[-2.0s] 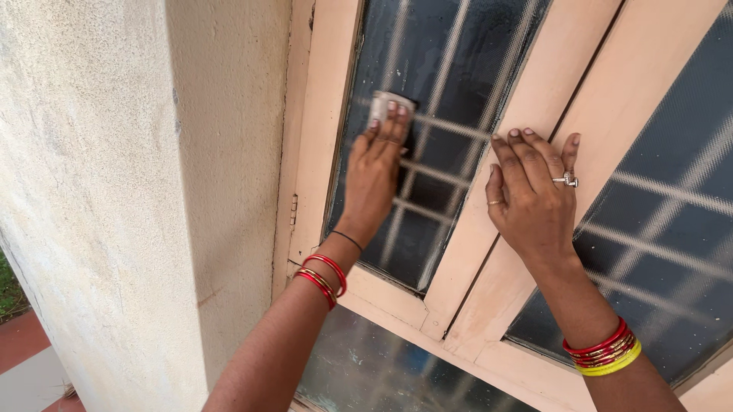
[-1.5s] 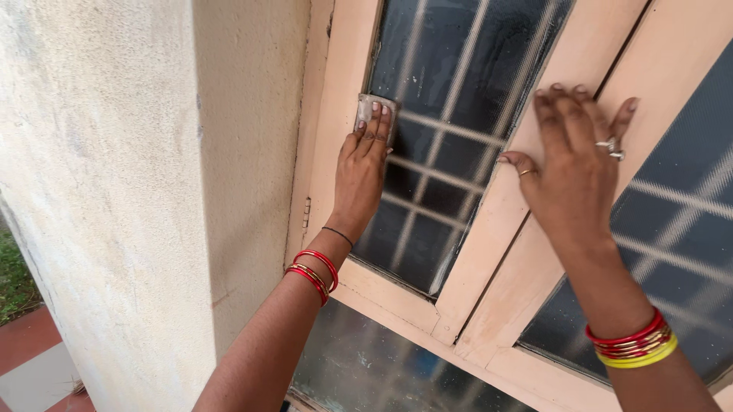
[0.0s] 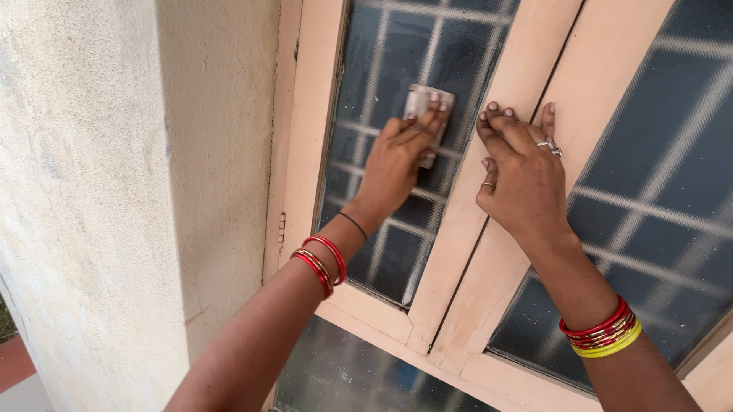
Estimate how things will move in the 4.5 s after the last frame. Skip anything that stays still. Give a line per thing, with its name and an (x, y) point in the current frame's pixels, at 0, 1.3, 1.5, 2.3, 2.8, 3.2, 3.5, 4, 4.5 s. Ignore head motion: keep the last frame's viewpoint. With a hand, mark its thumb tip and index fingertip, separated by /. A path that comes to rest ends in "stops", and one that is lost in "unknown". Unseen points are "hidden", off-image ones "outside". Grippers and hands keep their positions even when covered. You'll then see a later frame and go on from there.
small grey folded wiping cloth: (426, 122) (423, 74) (411, 69) (354, 47) (356, 19) (357, 0) (379, 7) (461, 16) outside
left hand: (425, 150)/(439, 114) (412, 101)/(445, 51) (398, 98)/(433, 46) (346, 72)/(371, 23) (347, 45)/outside (355, 29)/outside (387, 42)/outside (459, 53)/outside (478, 32)/outside

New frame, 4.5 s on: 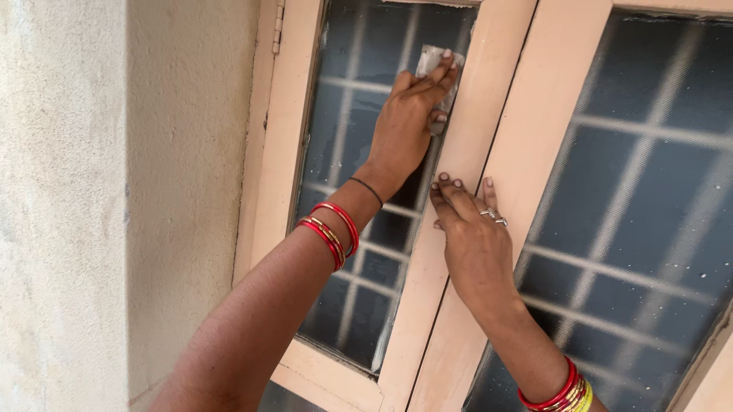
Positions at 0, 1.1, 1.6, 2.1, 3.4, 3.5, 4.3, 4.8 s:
small grey folded wiping cloth: (436, 88) (427, 35) (335, 26) (338, 23) (352, 24) (350, 25) (349, 61) (349, 93)
left hand: (431, 115)/(458, 68) (420, 58)/(440, 12) (332, 50)/outside (331, 42)/outside (291, 62)/(310, 43) (293, 63)/(311, 46) (297, 144)/(314, 118) (302, 178)/(318, 152)
right hand: (447, 217)/(436, 188) (442, 141)/(434, 112) (398, 128)/(395, 98) (336, 83)/(343, 10) (347, 41)/(330, 14) (345, 45)/(329, 13) (333, 76)/(327, 52) (338, 106)/(330, 85)

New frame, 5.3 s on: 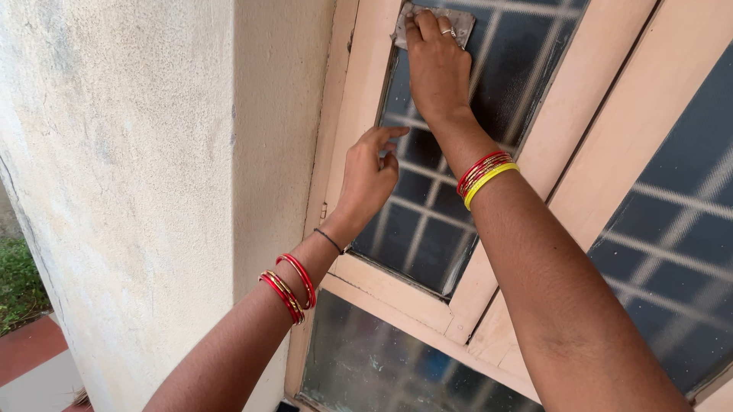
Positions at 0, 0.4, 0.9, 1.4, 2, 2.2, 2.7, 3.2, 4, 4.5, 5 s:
small grey folded wiping cloth: (433, 30) (430, 52) (423, 76) (423, 90) (411, 124) (407, 135) (398, 169) (391, 194) (383, 218) (375, 247) (377, 252)
left hand: (386, 156)/(406, 131) (369, 233)/(390, 214) (360, 276)/(372, 251) (356, 289)/(367, 257) (352, 302)/(367, 258) (352, 304)/(367, 258) (348, 308)/(366, 257) (349, 313)/(366, 258) (327, 317)/(348, 265) (324, 321)/(341, 272) (343, 316)/(359, 272)
right hand: (421, 53)/(413, 20) (419, 76)/(409, 47) (412, 96)/(404, 68) (411, 115)/(404, 83) (400, 143)/(395, 116) (398, 156)/(392, 128) (391, 184)/(384, 159) (385, 208)/(377, 186) (375, 231)/(372, 213) (368, 260)/(365, 239) (371, 265)/(366, 240)

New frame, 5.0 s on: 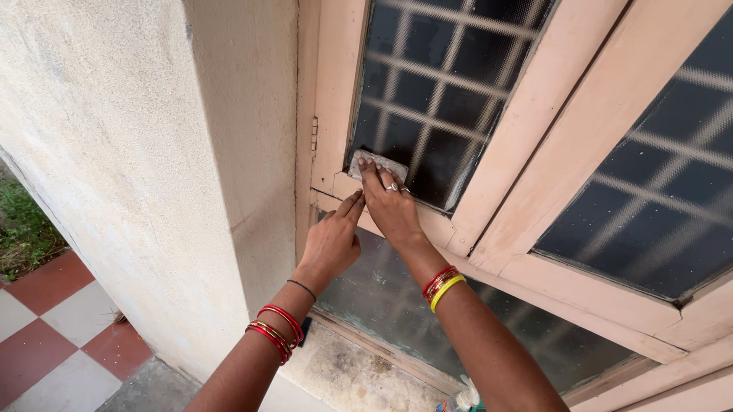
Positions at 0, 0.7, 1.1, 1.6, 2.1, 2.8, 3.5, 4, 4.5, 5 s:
small grey folded wiping cloth: (378, 171) (413, 140) (434, 102) (456, 25) outside outside outside outside outside outside
left hand: (346, 239)/(360, 194) (378, 220)/(392, 176) (406, 196)/(416, 149) (424, 170)/(436, 104) (448, 144)/(463, 63) (445, 132)/(470, 38) (454, 137)/(485, 49) (490, 154)/(520, 77) (484, 168)/(530, 98) (483, 192)/(516, 128)
right hand: (373, 186)/(365, 157) (408, 154)/(396, 127) (426, 119)/(413, 85) (445, 47)/(431, 7) outside outside outside outside outside outside

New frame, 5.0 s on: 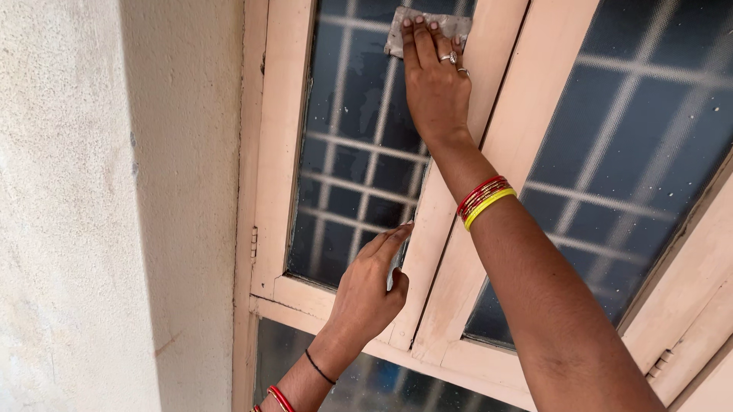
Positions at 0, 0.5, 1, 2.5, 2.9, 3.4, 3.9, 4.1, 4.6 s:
small grey folded wiping cloth: (427, 35) (417, 83) (407, 136) (375, 256) (369, 280) (357, 278) (315, 250) (308, 249) (306, 253)
left hand: (391, 274)/(407, 224) (387, 292)/(401, 241) (380, 309)/(392, 261) (353, 359)/(359, 315) (343, 365)/(348, 322) (328, 366)/(334, 324) (300, 362)/(307, 321) (284, 343)/(294, 304) (305, 270)/(309, 244)
right hand: (419, 56)/(410, 25) (409, 102)/(401, 74) (399, 152)/(392, 126) (371, 265)/(362, 246) (368, 293)/(354, 271) (350, 288)/(341, 270) (305, 271)/(299, 259) (299, 273)/(294, 267) (322, 295)/(311, 277)

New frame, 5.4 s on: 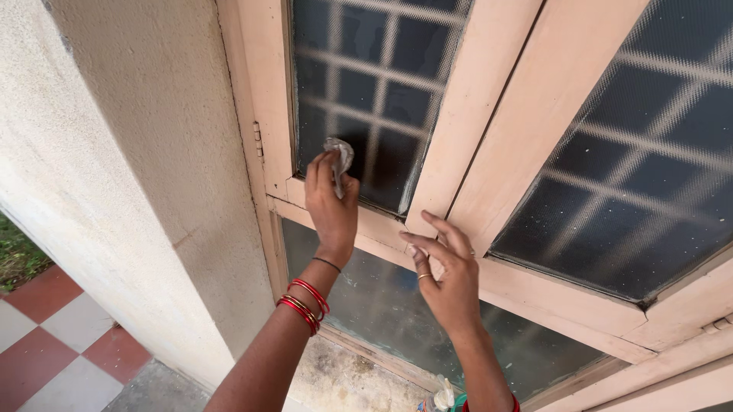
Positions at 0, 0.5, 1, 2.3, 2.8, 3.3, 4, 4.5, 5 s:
small grey folded wiping cloth: (339, 164) (402, 185) (309, 148) (394, 123) (391, 128) (295, 38) (413, 35) (390, 15) outside
left hand: (345, 176)/(333, 151) (393, 193)/(390, 174) (309, 158)/(299, 146) (403, 144)/(390, 107) (382, 130)/(379, 111) (295, 58)/(282, 24) (414, 62)/(403, 15) (387, 37)/(378, 5) outside
right hand: (413, 252)/(399, 237) (444, 227)/(454, 195) (433, 202)/(465, 162) (446, 213)/(463, 166) (454, 211)/(471, 165) (472, 142)/(508, 67) (470, 145)/(486, 81) (472, 152)/(488, 82) (474, 151)/(487, 84)

